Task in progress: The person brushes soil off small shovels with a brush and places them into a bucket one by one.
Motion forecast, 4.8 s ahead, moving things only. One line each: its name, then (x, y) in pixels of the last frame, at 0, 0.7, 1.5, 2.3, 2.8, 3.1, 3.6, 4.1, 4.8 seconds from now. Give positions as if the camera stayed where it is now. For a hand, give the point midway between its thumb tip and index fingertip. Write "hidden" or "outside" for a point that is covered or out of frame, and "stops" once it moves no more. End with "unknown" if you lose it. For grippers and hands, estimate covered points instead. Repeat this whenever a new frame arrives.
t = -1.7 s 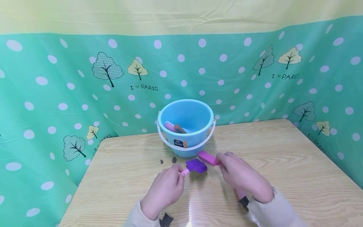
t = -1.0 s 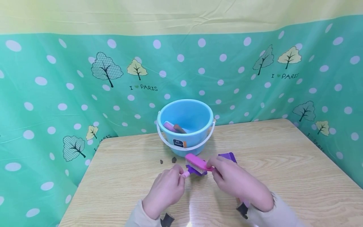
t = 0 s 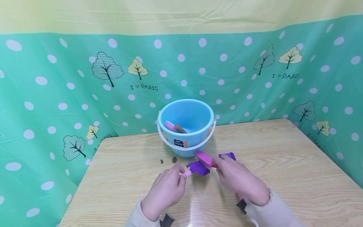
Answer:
pink brush: (211, 163) (216, 161) (224, 155) (233, 147) (234, 145) (233, 146) (231, 146) (230, 147) (229, 148)
purple shovel with pink handle: (191, 172) (191, 172) (193, 171) (198, 170) (200, 168) (199, 162) (195, 154) (190, 148) (189, 133)
left hand: (182, 176) (183, 176) (184, 175) (187, 178) (186, 179) (185, 175) (183, 168) (180, 160) (180, 140)
right hand: (214, 170) (218, 165) (227, 159) (235, 151) (237, 149) (236, 151) (235, 151) (233, 152) (232, 153)

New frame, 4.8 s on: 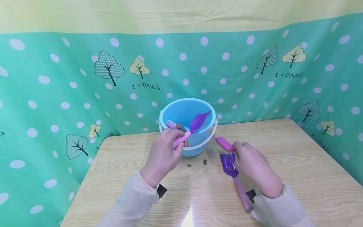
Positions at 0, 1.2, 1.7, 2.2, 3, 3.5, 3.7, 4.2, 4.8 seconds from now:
pink brush: (230, 148) (229, 148) (229, 149) (229, 148) (233, 146) (237, 145) (238, 144) (241, 141) (247, 143)
left hand: (181, 139) (187, 130) (189, 130) (186, 125) (176, 116) (177, 126) (181, 132) (189, 146) (208, 170)
right hand: (234, 152) (232, 153) (232, 153) (232, 153) (236, 151) (240, 149) (241, 148) (245, 146) (251, 146)

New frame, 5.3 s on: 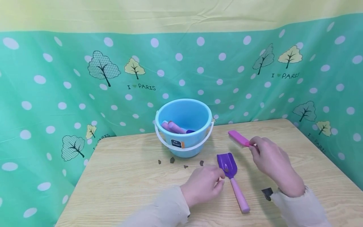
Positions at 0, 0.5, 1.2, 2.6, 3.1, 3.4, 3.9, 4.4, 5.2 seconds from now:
pink brush: (246, 143) (248, 143) (250, 142) (246, 144) (242, 146) (240, 147) (234, 150) (222, 156) (213, 168)
purple shovel with pink handle: (232, 178) (232, 178) (232, 179) (223, 180) (217, 185) (214, 185) (210, 185) (205, 181) (198, 177)
left hand: (222, 182) (233, 187) (240, 191) (223, 192) (216, 195) (214, 195) (208, 190) (200, 188) (195, 182)
right hand: (250, 147) (252, 147) (255, 146) (250, 148) (246, 150) (244, 151) (237, 155) (227, 161) (219, 172)

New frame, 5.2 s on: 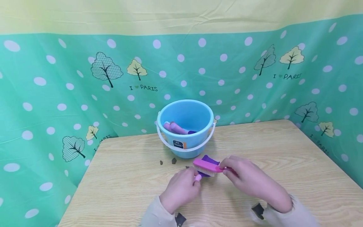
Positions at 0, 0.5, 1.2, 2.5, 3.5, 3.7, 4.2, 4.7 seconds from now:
pink brush: (216, 168) (216, 171) (222, 164) (220, 163) (223, 161) (224, 161) (222, 160) (215, 171)
right hand: (221, 173) (221, 174) (225, 169) (224, 168) (226, 165) (227, 165) (226, 165) (219, 175)

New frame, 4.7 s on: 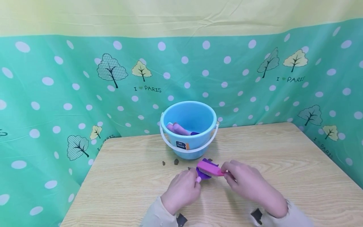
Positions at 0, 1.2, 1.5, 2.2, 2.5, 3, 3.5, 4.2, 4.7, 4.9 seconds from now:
pink brush: (218, 172) (232, 158) (234, 156) (233, 156) (229, 160) (219, 166) (218, 166) (227, 162) (219, 164) (216, 168)
right hand: (222, 176) (235, 162) (238, 160) (237, 161) (233, 165) (224, 172) (221, 172) (229, 167) (224, 170) (222, 173)

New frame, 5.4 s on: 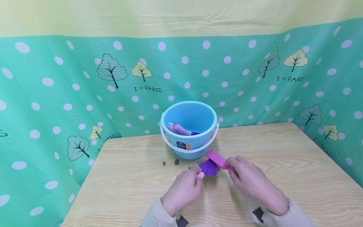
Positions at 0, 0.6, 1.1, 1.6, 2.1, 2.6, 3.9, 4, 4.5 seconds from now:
pink brush: (224, 164) (230, 163) (236, 160) (241, 157) (240, 153) (240, 152) (240, 153) stops
purple shovel with pink handle: (202, 174) (203, 174) (205, 173) (206, 173) (207, 169) (204, 153) (196, 125) (197, 124) (194, 127)
left hand: (200, 177) (201, 177) (201, 177) (201, 178) (201, 175) (199, 157) (190, 129) stops
right hand: (227, 171) (233, 167) (241, 167) (246, 165) (244, 159) (244, 158) (246, 163) (246, 164) (245, 166)

